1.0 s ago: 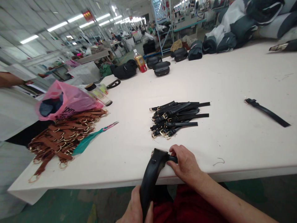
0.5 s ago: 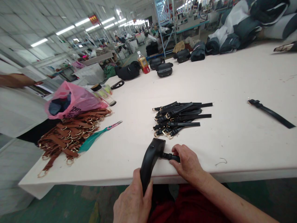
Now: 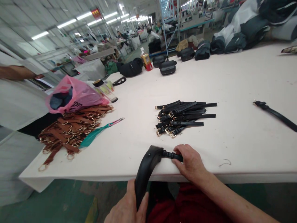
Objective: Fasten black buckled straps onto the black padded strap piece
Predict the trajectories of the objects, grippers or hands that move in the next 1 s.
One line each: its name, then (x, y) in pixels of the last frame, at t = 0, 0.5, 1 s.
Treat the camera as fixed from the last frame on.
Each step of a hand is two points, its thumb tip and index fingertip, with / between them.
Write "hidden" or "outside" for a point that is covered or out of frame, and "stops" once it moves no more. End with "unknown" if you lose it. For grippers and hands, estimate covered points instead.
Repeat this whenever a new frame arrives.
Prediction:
left hand: (140, 192)/(139, 185) (138, 188)/(136, 181) (139, 188)/(136, 178)
right hand: (176, 160)/(175, 154) (175, 160)/(175, 157) (171, 156)/(170, 153)

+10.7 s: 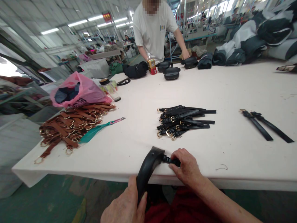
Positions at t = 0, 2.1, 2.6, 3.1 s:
black curved handheld trimmer: (147, 170) (158, 170) (153, 172) (147, 173)
left hand: (140, 192)/(139, 183) (164, 182)/(163, 184) unknown
right hand: (173, 165)/(173, 161) (177, 168)/(176, 162) (178, 168)/(176, 164) (173, 165)/(175, 161)

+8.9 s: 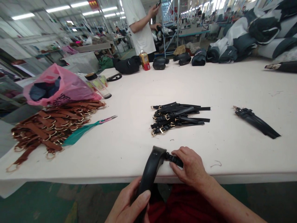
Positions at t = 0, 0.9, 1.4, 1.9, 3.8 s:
black curved handheld trimmer: (150, 173) (148, 175) (143, 177) (148, 177) hidden
black strap with gold buckle: (176, 160) (174, 159) (168, 157) (168, 157) (177, 160)
left hand: (152, 187)/(154, 183) (151, 185)/(153, 185) (144, 186)/(149, 181) (149, 190)/(151, 183) unknown
right hand: (174, 163)/(173, 158) (171, 159)/(171, 160) (169, 149)/(170, 150) (170, 153)/(169, 150) (175, 162)/(174, 154)

